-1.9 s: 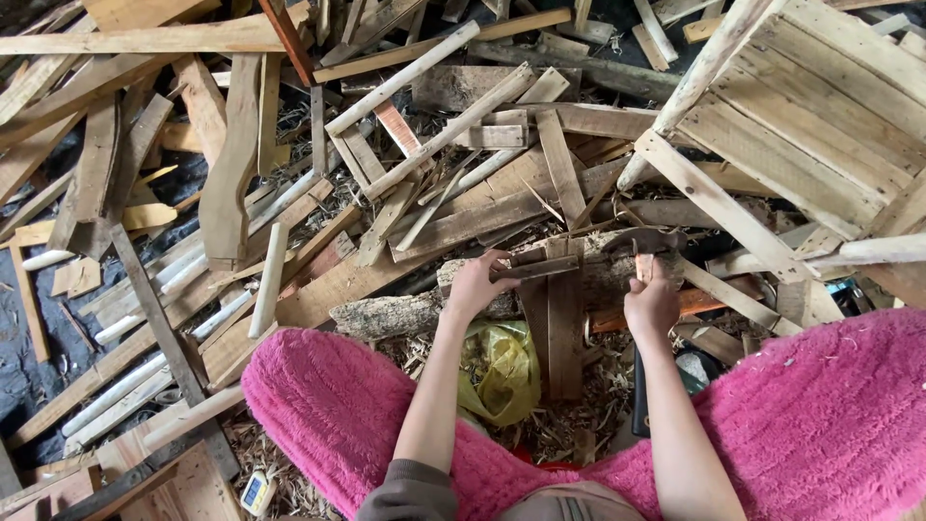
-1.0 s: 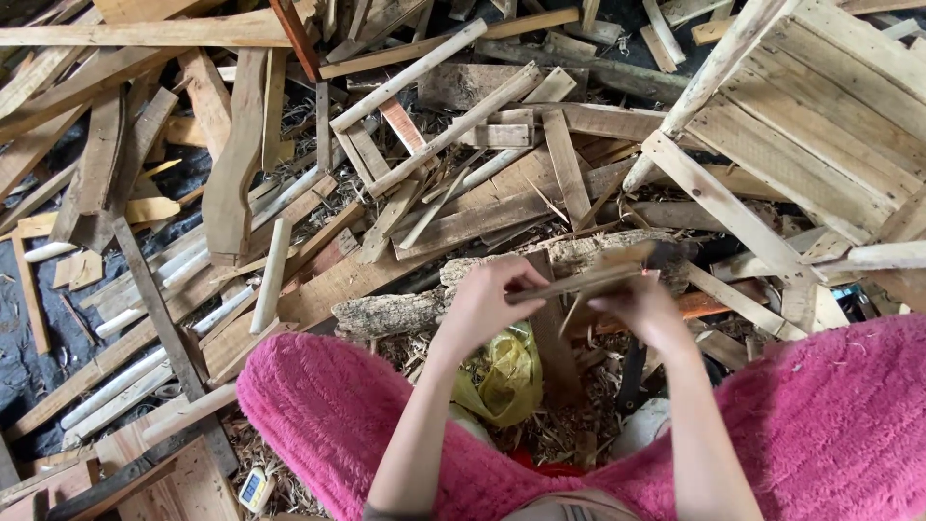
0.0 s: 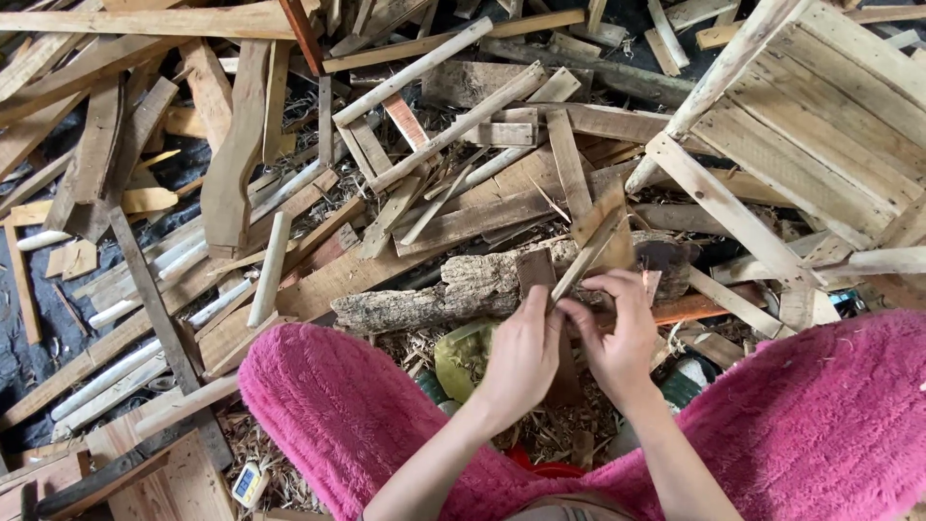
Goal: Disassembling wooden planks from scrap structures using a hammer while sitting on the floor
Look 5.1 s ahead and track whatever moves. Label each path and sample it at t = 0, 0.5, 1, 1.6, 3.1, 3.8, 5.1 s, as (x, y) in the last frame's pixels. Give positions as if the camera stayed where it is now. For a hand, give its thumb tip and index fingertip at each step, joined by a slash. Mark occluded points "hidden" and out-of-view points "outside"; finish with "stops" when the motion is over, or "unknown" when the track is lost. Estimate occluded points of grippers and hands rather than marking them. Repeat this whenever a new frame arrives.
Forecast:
light wooden plank with nailed cross strip: (600, 249) (635, 256) (645, 252) (622, 248) (724, 312) (593, 248) (584, 313)
left hand: (551, 310)/(558, 307) (592, 333)/(578, 331) (596, 346)/(591, 327) (586, 321)/(581, 329) (645, 415)/(631, 400) (521, 292)/(535, 294) (494, 303)/(492, 286)
right hand: (558, 299)/(587, 281) (605, 297)/(619, 299) (640, 294)/(633, 294) (590, 294)/(635, 232) (721, 381)/(741, 333) (599, 300)/(636, 242) (557, 322)/(593, 312)

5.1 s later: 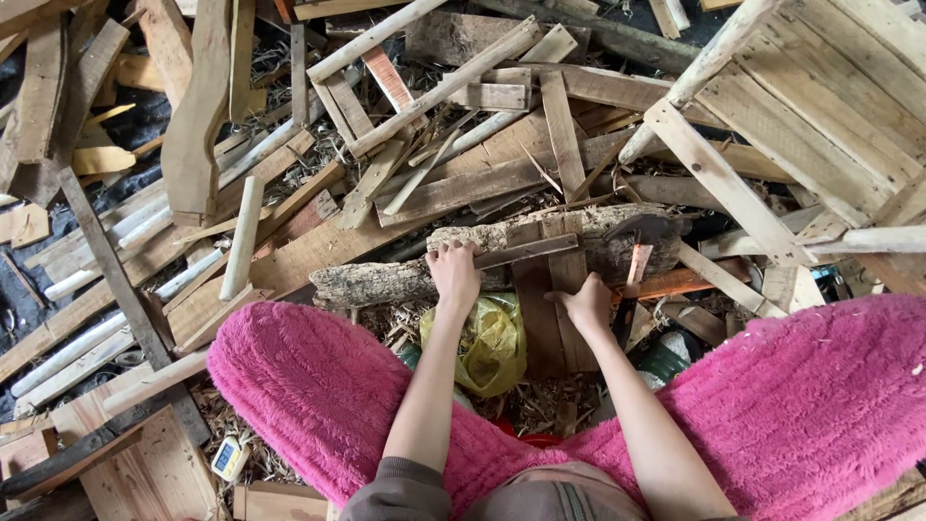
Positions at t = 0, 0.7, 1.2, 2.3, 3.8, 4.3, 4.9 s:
light wooden plank with nailed cross strip: (570, 287) (572, 290) (574, 295) (578, 295) (551, 261) (549, 260) (562, 263)
left hand: (478, 276)/(477, 258) (481, 272)/(477, 253) (507, 269)/(507, 242) (524, 261)/(502, 251) (516, 242)/(499, 236) (517, 243)/(498, 236) (525, 243)/(504, 232)
right hand: (543, 296)/(580, 285) (557, 297)/(564, 291) (556, 303)/(566, 293) (564, 308)/(571, 298) (629, 285)/(639, 277) (606, 268)/(613, 262) (625, 273)/(626, 261)

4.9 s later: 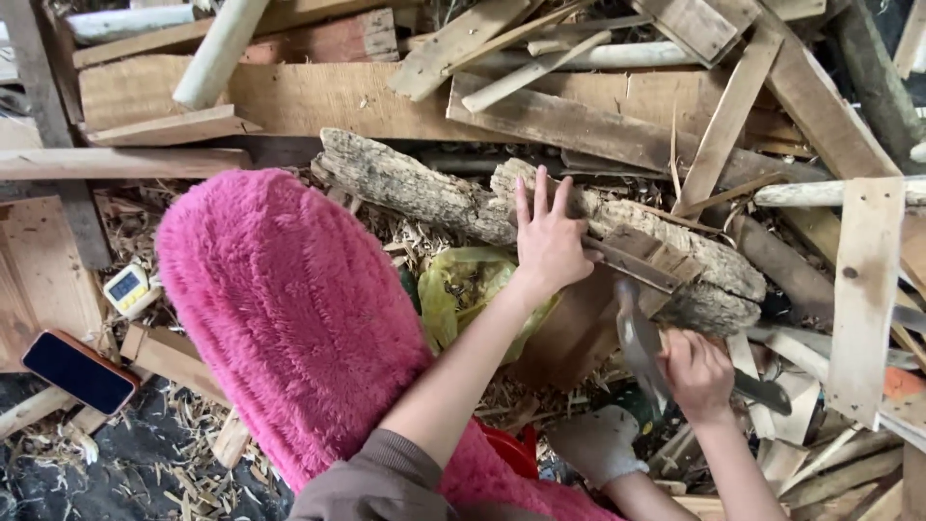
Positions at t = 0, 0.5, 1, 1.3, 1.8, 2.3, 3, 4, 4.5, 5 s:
claw hammer with orange and black handle: (668, 362) (674, 352) (689, 314) (677, 313) (684, 290) (707, 306) (670, 301) (779, 343) (739, 349) (734, 402)
light wooden plank with nailed cross strip: (625, 307) (626, 315) (618, 325) (609, 329) (615, 321) (613, 318) (602, 329) (615, 319) (600, 323) (586, 337)
dark brown wooden plank: (576, 318) (576, 318) (576, 318) (576, 318) (576, 318) (576, 318) (576, 318) (576, 318) (576, 318) (556, 323)
left hand: (601, 259)/(582, 227) (600, 254)/(581, 226) (599, 248)/(567, 229) (597, 248)/(563, 230) (597, 246)/(571, 215) (599, 242)/(570, 210) (597, 242)/(567, 206) (597, 247)/(580, 215) (588, 244)/(570, 222) (573, 242)/(565, 230)
right hand: (666, 344)/(673, 332) (658, 339)/(670, 336) (675, 323)/(671, 318) (654, 318)/(656, 302) (653, 307)/(661, 304) (671, 318)/(677, 316) (634, 305)/(645, 306) (755, 336)/(769, 332) (702, 337)/(738, 343) (595, 306)/(623, 308)

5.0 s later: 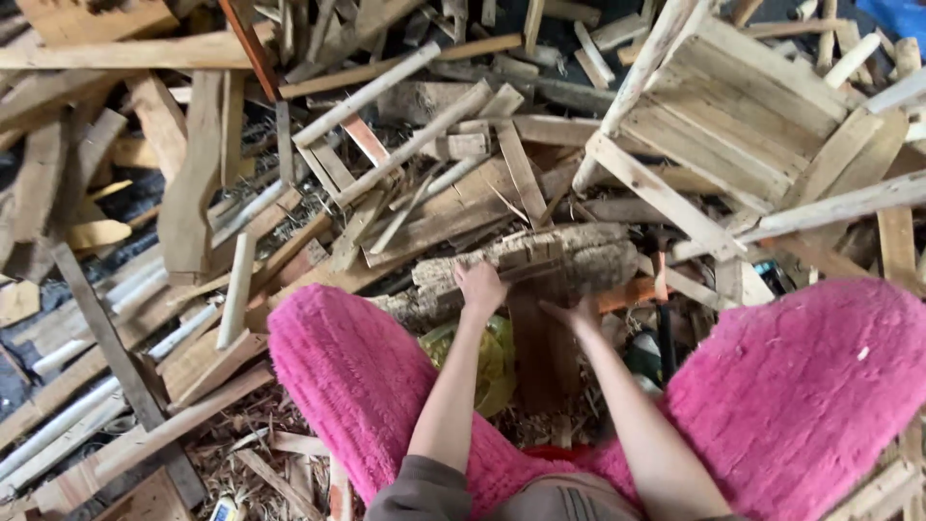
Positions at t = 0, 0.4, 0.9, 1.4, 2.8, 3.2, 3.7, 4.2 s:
light wooden plank with nailed cross strip: (561, 330) (561, 311) (582, 275) (583, 266) (572, 296) (564, 270) (557, 268) (554, 262)
dark brown wooden plank: (530, 333) (534, 316) (533, 264) (524, 258) (534, 260) (548, 225) (544, 218) (540, 209)
left hand: (502, 280)/(493, 277) (509, 277)/(493, 263) (515, 278)/(508, 257) (505, 283)/(502, 272) (382, 260)/(399, 251) (430, 287)/(438, 246) (423, 275)/(425, 268) (412, 273)/(417, 268)
right hand: (541, 302)/(568, 294) (535, 298)/(564, 289) (552, 280)/(542, 259) (548, 291)/(531, 273) (606, 235)/(623, 218) (642, 220)/(633, 217) (630, 224)/(627, 217) (623, 226)/(620, 214)

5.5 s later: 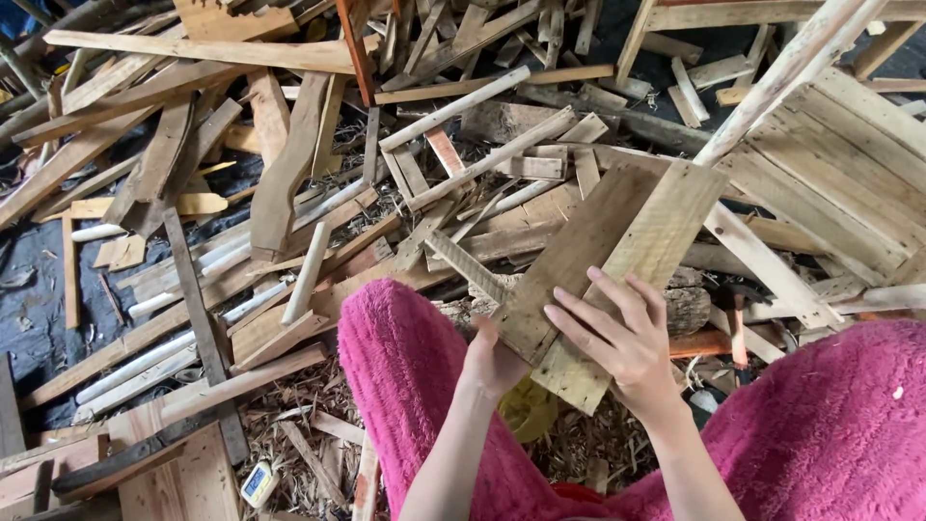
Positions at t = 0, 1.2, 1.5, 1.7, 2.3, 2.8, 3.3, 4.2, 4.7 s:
light wooden plank with nailed cross strip: (631, 285) (631, 269) (668, 270) (677, 270) (658, 268) (652, 275) (638, 305) (641, 333) (644, 300)
dark brown wooden plank: (576, 260) (579, 240) (618, 231) (632, 225) (619, 223) (630, 219) (653, 231) (706, 268) (656, 245)
left hand: (466, 306)/(534, 294) (503, 331)/(534, 284) (532, 359)/(540, 277) (522, 302)/(540, 254) (451, 286)/(500, 274) (456, 279)/(504, 286) (458, 287)/(503, 281) (549, 344)/(553, 317) (491, 287)/(525, 262)
right hand: (569, 322)/(545, 307) (679, 277)/(676, 228) (665, 278)/(667, 254) (674, 278)/(679, 257) (666, 273)/(651, 263) (659, 257)/(634, 258) (653, 259)/(626, 245) (712, 290)/(692, 271) (658, 267)/(636, 266)

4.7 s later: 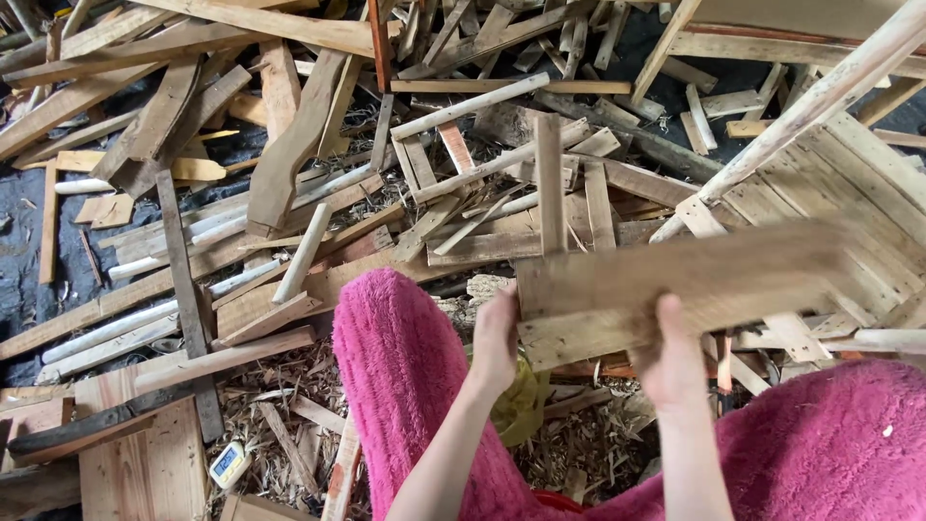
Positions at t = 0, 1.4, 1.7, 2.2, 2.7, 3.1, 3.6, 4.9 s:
claw hammer with orange and black handle: (725, 369) (725, 369) (725, 369) (725, 369) (725, 369) (730, 356) (711, 367) (644, 281)
light wooden plank with nailed cross strip: (658, 318) (531, 328) (547, 311) (541, 317) (540, 340) (539, 351) (532, 348) (542, 340)
dark brown wooden plank: (677, 265) (569, 318) (585, 318) (581, 324) (577, 346) (575, 359) (569, 359) (579, 351)
left hand: (507, 288)/(541, 267) (504, 271)/(515, 278) (555, 300)/(540, 285) (563, 322)/(548, 296) (559, 346)/(545, 345) (560, 363)/(545, 353) (556, 368)/(543, 351) (567, 359)/(554, 349)
right hand: (676, 287)/(653, 284) (551, 342)/(602, 290) (554, 326)/(567, 326) (560, 334)/(571, 331) (548, 355)/(570, 351) (680, 353)/(686, 360) (694, 385)/(702, 395) (641, 332)/(639, 313)

